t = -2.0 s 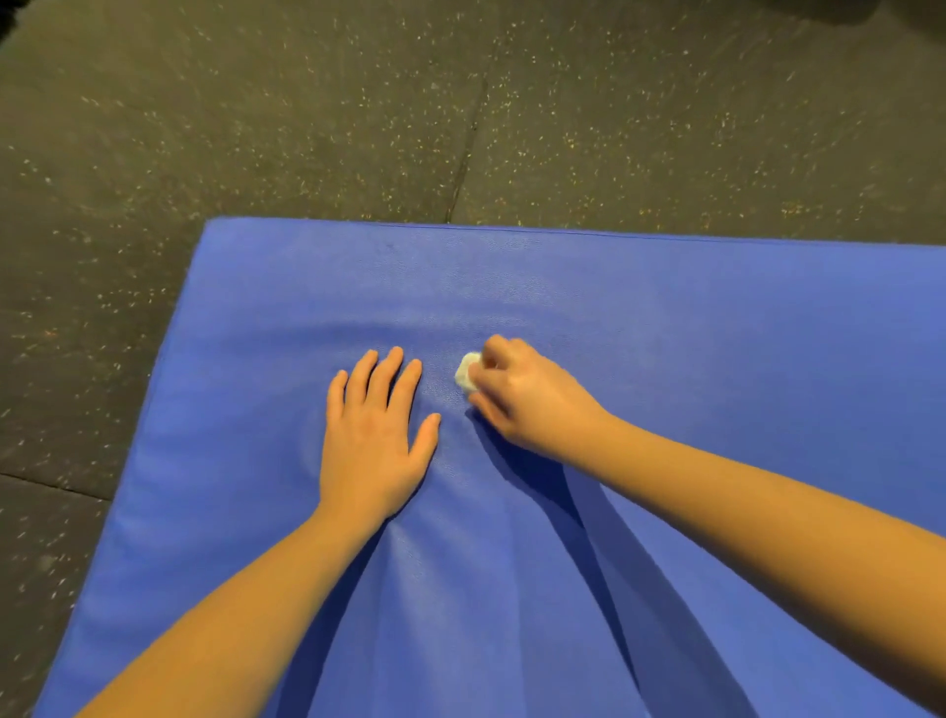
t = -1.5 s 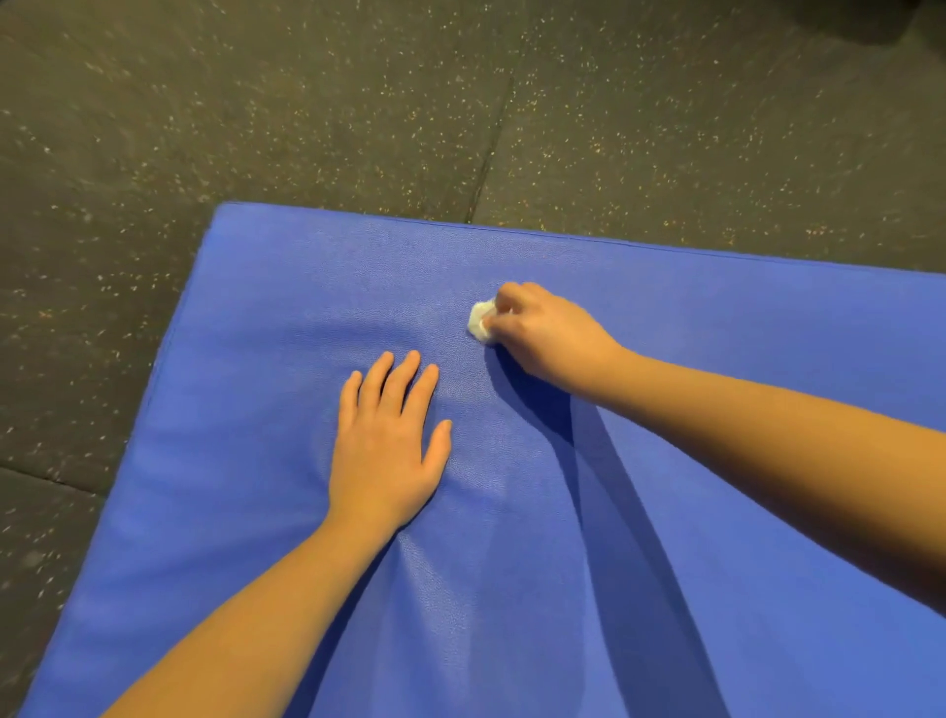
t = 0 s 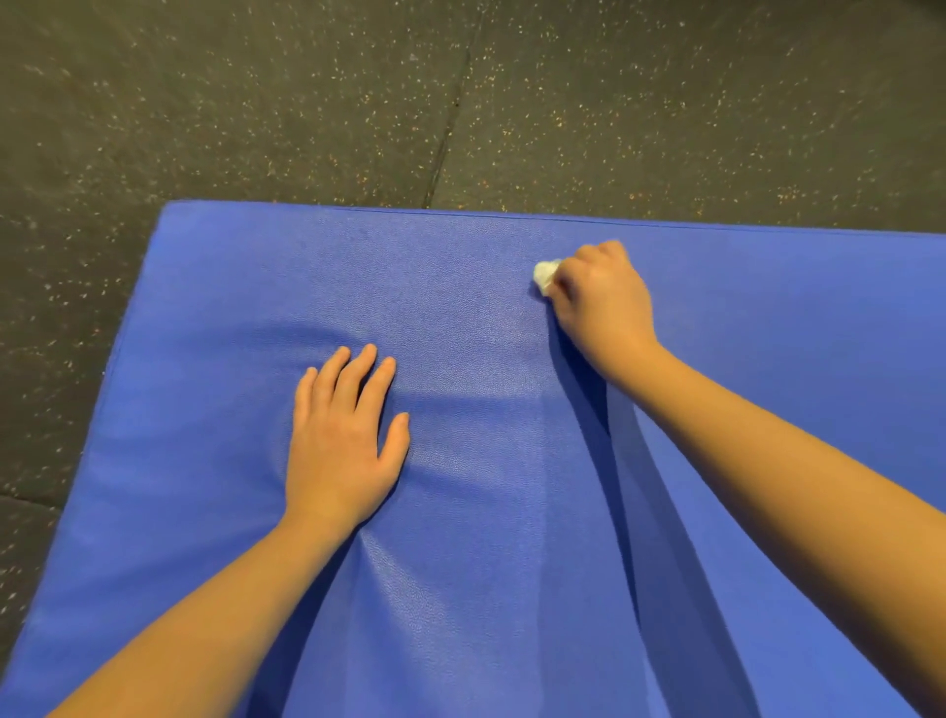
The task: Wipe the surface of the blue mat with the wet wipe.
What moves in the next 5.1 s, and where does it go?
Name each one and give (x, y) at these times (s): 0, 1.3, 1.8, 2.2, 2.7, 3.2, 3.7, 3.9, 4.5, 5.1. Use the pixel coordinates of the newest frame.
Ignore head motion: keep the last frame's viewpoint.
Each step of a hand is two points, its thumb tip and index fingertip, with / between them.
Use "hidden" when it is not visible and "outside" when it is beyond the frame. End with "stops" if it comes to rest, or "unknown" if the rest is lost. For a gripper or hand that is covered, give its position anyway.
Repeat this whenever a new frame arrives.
white wet wipe: (545, 277) (495, 368) (538, 354) (544, 356) (505, 445) (534, 473) (543, 553) (529, 653) outside outside
left hand: (400, 410)/(382, 366) (400, 409)/(382, 364) (400, 409)/(383, 365) (401, 410)/(381, 365) (422, 494)/(397, 441) (425, 550)/(396, 483) (446, 707)/(408, 628) outside/(404, 671) outside/(404, 711) outside
right hand: (563, 279)/(574, 296) (513, 384)/(521, 384) (539, 358)/(551, 364) (552, 373)/(563, 379) (521, 469)/(540, 472) (543, 472)/(583, 499) (548, 561)/(581, 600) (534, 656)/(585, 680) outside outside

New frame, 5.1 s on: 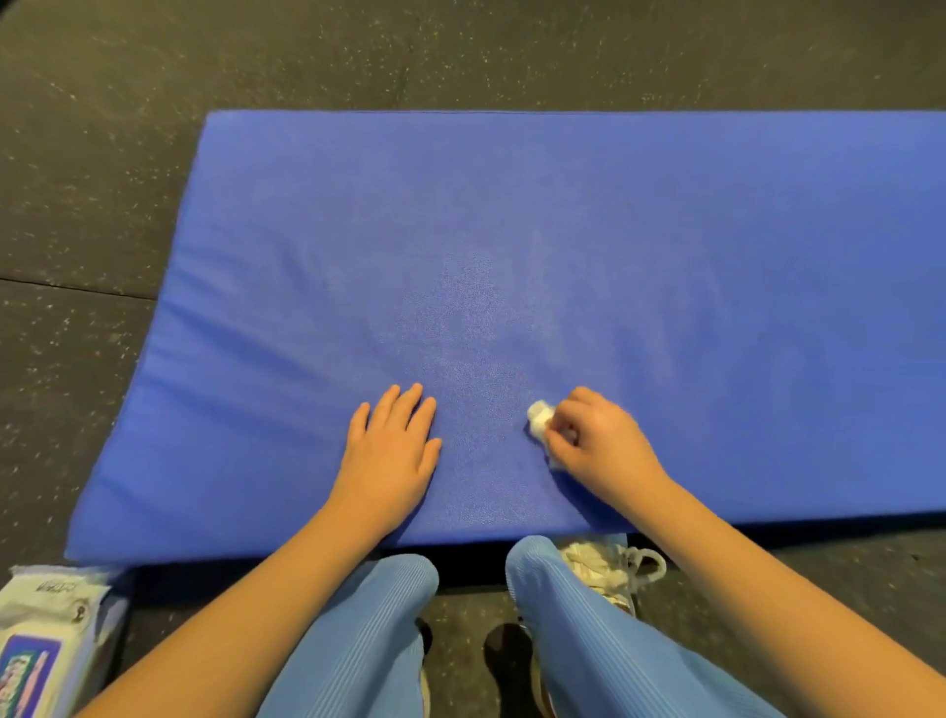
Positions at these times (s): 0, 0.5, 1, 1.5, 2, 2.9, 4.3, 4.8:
white wet wipe: (541, 423) (563, 482) (597, 448) (479, 412) (441, 502) (441, 417) (433, 331) (409, 324)
blue gym mat: (547, 318) (547, 318) (546, 309) (496, 292) (474, 327) (451, 330) stops
left hand: (444, 434)/(430, 396) (510, 558)/(511, 443) (501, 509)/(460, 481) (344, 454)/(366, 400) (319, 548)/(333, 475) (369, 440)/(359, 398) (371, 375)/(355, 344) (371, 371)/(355, 349)
right hand: (548, 429)/(562, 442) (574, 490)/(582, 497) (602, 526)/(592, 450) (485, 478)/(470, 420) (458, 513)/(455, 520) (457, 435)/(472, 433) (430, 361)/(435, 358) (409, 352)/(416, 346)

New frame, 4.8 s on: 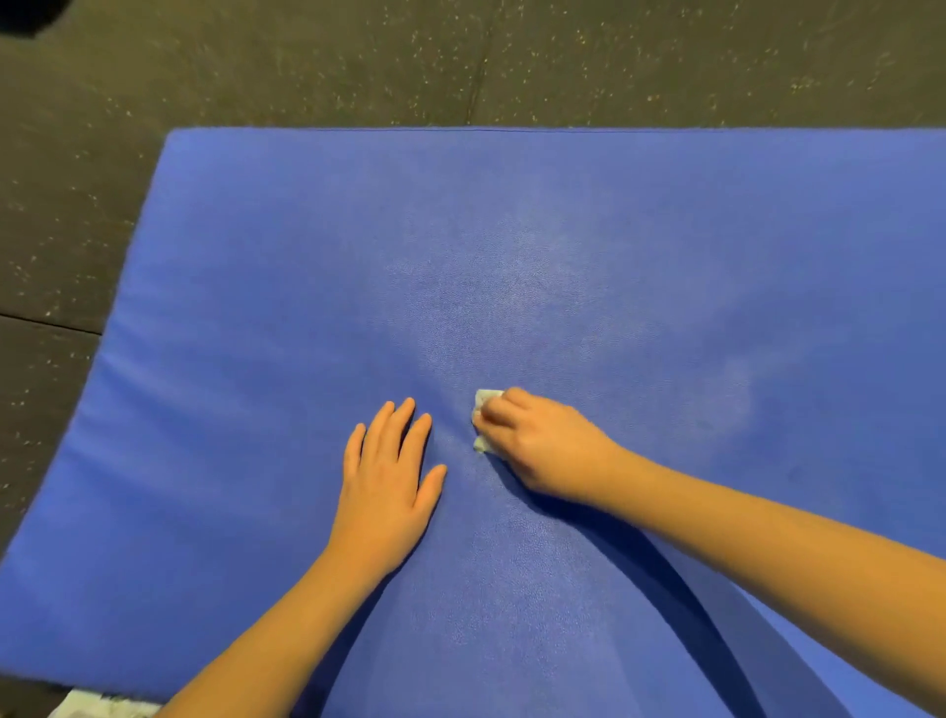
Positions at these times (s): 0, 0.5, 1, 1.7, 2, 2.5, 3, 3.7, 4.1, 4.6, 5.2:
white wet wipe: (485, 407) (505, 350) (555, 252) (532, 218) (514, 203) (608, 133) (629, 145) (643, 211) (611, 268) (605, 313) (640, 378)
left hand: (440, 463)/(421, 423) (439, 421)/(422, 389) (464, 347)/(444, 320) (466, 273)/(455, 250) (465, 274)/(455, 248) (463, 274)/(454, 249) (463, 276)/(453, 250) (463, 277)/(453, 254) (507, 318)/(486, 287) (511, 323)/(486, 294) (540, 404)/(509, 359)
right hand: (484, 445)/(491, 432) (513, 354)/(534, 364) (555, 247)/(571, 267) (532, 217)/(557, 230) (524, 222)/(531, 226) (623, 145)/(606, 150) (608, 176)/(627, 181) (653, 210)/(652, 225) (613, 268)/(625, 289) (610, 313)/(619, 330) (656, 367)/(667, 398)

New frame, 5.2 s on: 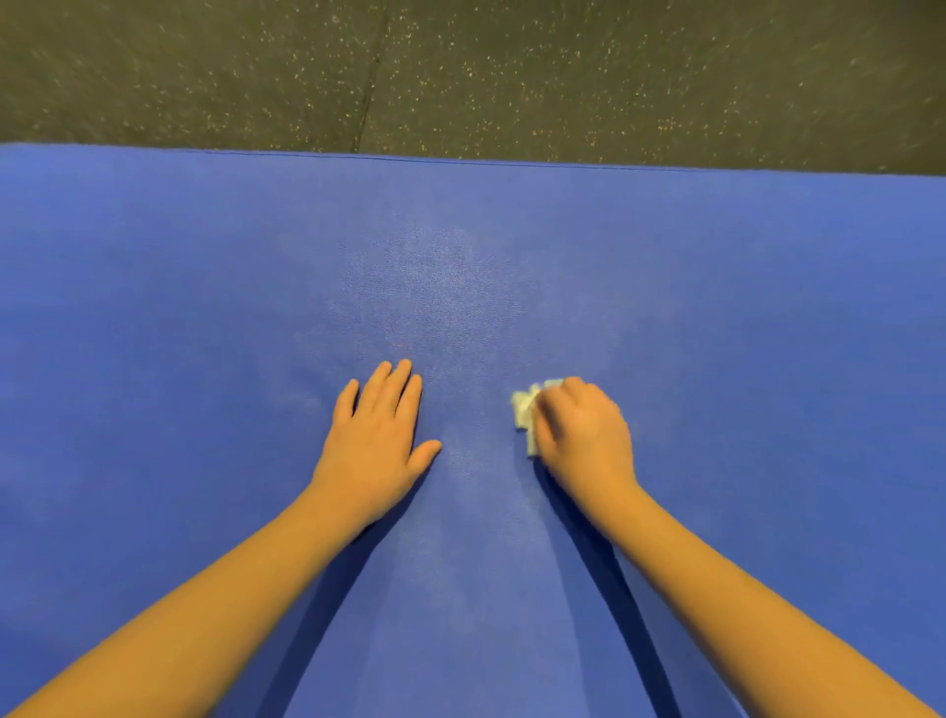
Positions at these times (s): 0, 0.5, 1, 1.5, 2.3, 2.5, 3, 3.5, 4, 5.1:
white wet wipe: (529, 412) (505, 523) (553, 541) (595, 626) outside (690, 694) (651, 675) outside (487, 657) (436, 663)
blue gym mat: (473, 432) (473, 432) (473, 432) (473, 432) (473, 432) (557, 398) (499, 374) (449, 426) (427, 453) (427, 453)
left hand: (433, 443)/(403, 396) (444, 526)/(418, 465) (471, 632)/(448, 508) (470, 603)/(447, 525) outside/(554, 632) outside/(547, 636) outside/(401, 698) outside outside/(317, 640) (358, 642)/(346, 547)
right hand: (543, 400)/(555, 430) (522, 531)/(538, 541) (576, 546)/(588, 563) (601, 625)/(617, 641) outside/(690, 707) outside/(692, 695) (674, 715)/(665, 683) outside (511, 671)/(487, 659) (442, 678)/(461, 673)

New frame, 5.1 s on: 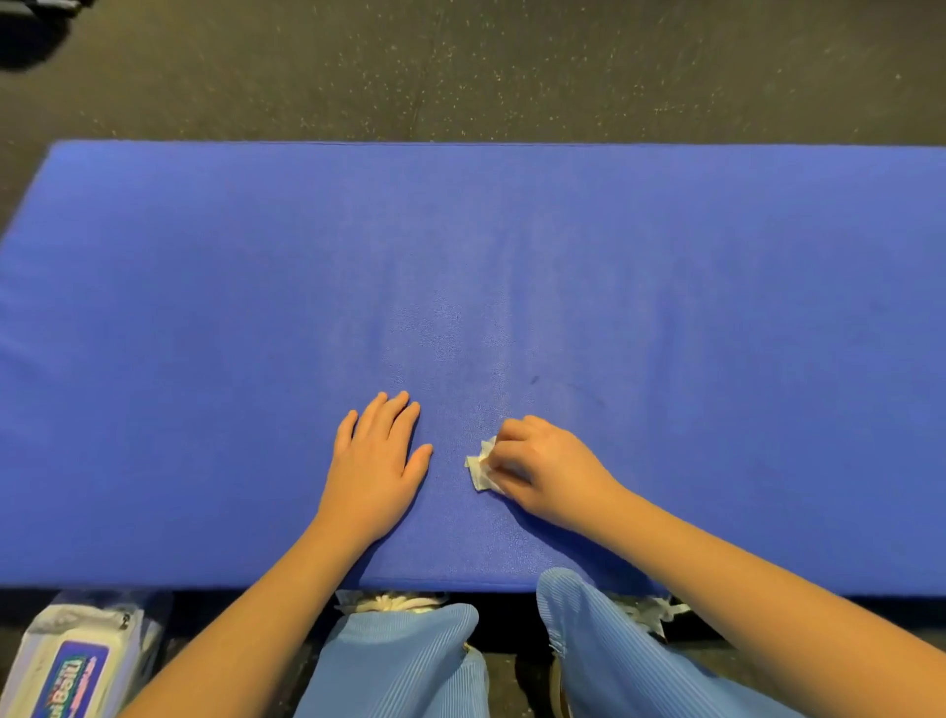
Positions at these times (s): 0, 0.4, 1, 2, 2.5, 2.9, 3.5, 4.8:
white wet wipe: (483, 466) (481, 446) (515, 357) (478, 339) (515, 276) (504, 245) (469, 240) (543, 142)
left hand: (426, 443)/(412, 403) (430, 439)/(413, 420) (437, 419)/(419, 397) (444, 370)/(427, 344) (442, 375)/(428, 342) (445, 333)/(435, 305) (427, 251)/(419, 232) (422, 250)/(419, 234)
right hand: (488, 472)/(503, 478) (479, 451)/(509, 462) (511, 361)/(528, 375) (486, 352)/(497, 359) (523, 280)/(532, 282) (514, 252)/(525, 261) (489, 251)/(491, 246) (534, 160)/(545, 171)

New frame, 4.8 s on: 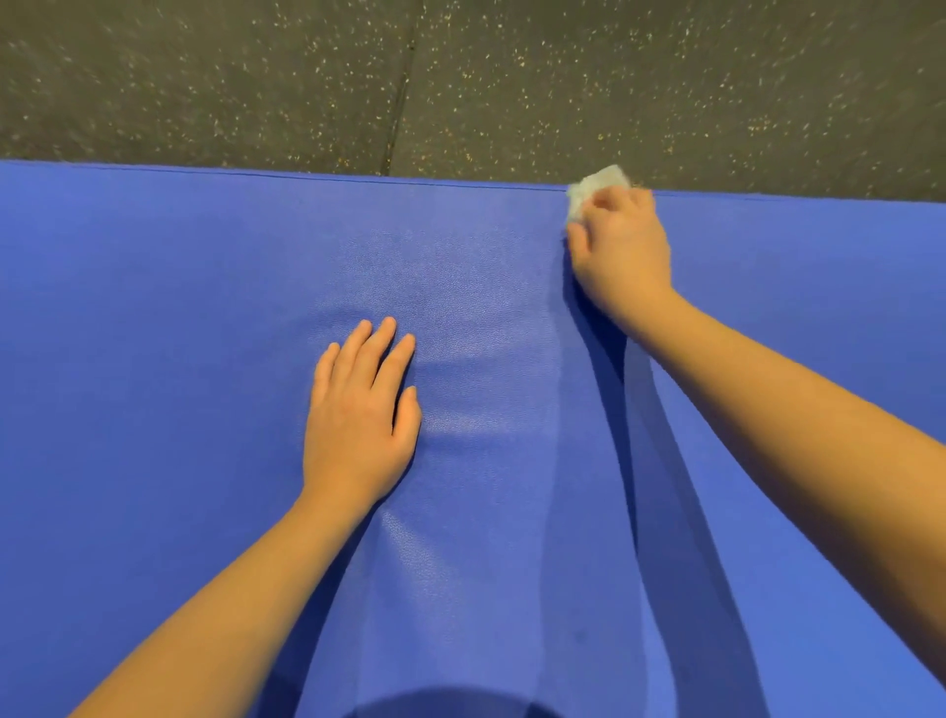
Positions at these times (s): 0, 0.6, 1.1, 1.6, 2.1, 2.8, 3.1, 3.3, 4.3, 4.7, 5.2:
white wet wipe: (594, 192) (607, 248) (556, 366) (525, 403) (560, 445) (544, 570) (543, 666) (586, 601) outside outside outside
left hand: (406, 383)/(401, 340) (405, 383)/(400, 340) (406, 382)/(398, 342) (426, 433)/(404, 387) (454, 474)/(410, 424) (492, 599)/(450, 486) (493, 695)/(458, 570) outside/(449, 607) outside/(435, 685) outside/(441, 691) outside
right hand: (579, 222)/(591, 232) (628, 258)/(622, 257) (566, 381)/(561, 376) (522, 418)/(536, 435) (568, 454)/(573, 464) (558, 574)/(574, 591) (561, 683)/(582, 694) (596, 613)/(606, 636) outside outside outside

